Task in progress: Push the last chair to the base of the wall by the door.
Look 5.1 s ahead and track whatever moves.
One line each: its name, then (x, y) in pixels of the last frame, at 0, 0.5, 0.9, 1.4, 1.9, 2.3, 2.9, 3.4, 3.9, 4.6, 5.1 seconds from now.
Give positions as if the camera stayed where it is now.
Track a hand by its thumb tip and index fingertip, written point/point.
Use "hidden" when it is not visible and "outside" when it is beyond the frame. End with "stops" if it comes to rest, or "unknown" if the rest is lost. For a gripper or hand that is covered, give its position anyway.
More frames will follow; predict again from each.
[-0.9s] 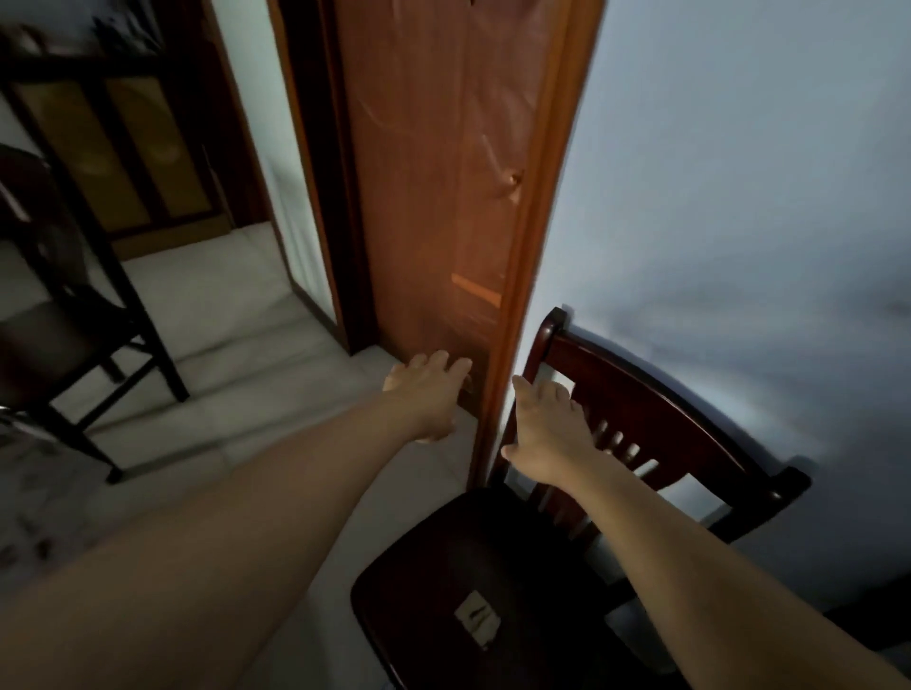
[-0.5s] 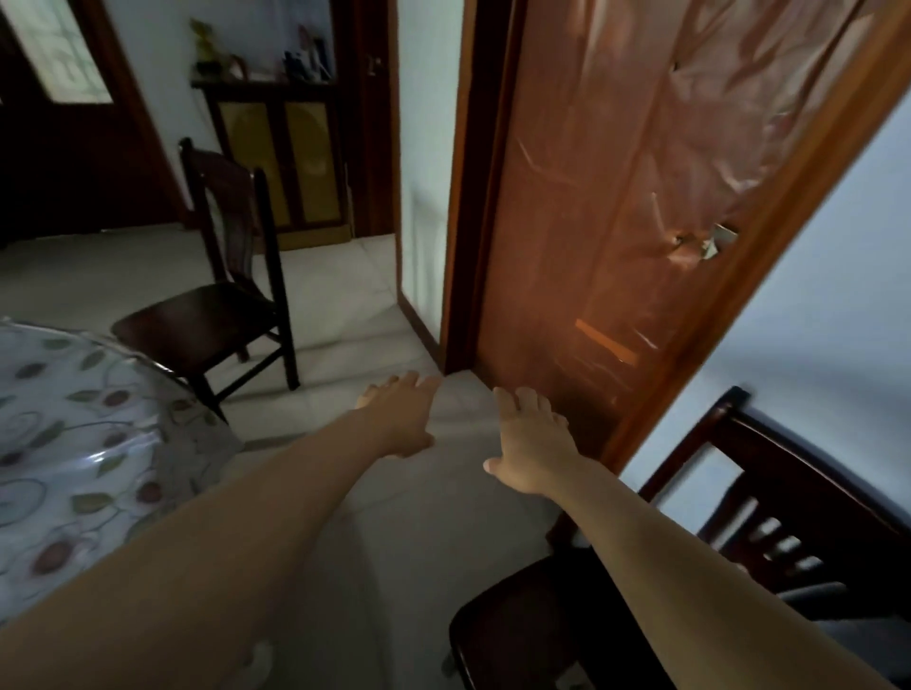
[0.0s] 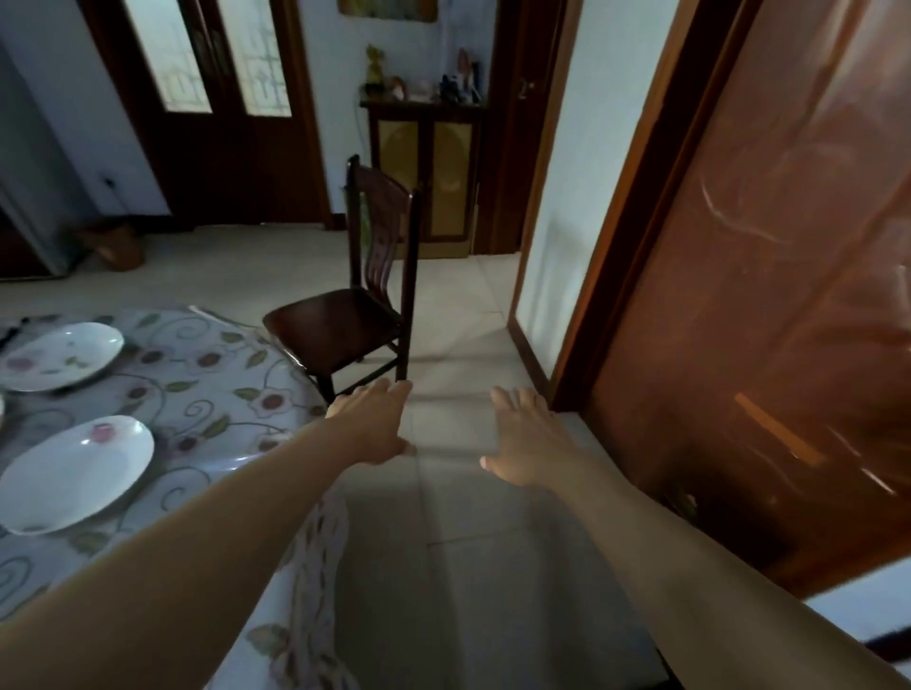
dark wooden chair: (360, 296) (360, 296) (360, 296) (360, 296) (360, 296) (381, 292) (378, 296) (418, 269) (487, 269) (525, 286) (525, 286)
left hand: (409, 444)/(408, 381) (413, 320)/(402, 280) (394, 271)/(381, 237) (374, 217)/(365, 193) (383, 191)/(378, 169) (382, 188)/(390, 173) (379, 180)/(383, 179) (413, 156)/(416, 157) (498, 163)/(503, 160) (561, 185)/(567, 188) (564, 184)/(574, 183)
right hand: (477, 457)/(494, 388) (461, 322)/(458, 282) (431, 266)/(427, 234) (397, 212)/(398, 184) (397, 182)/(402, 166) (394, 195)/(401, 184) (391, 194)/(396, 190) (426, 171)/(429, 167) (508, 176)/(509, 173) (571, 195)/(578, 192) (565, 198)/(580, 194)

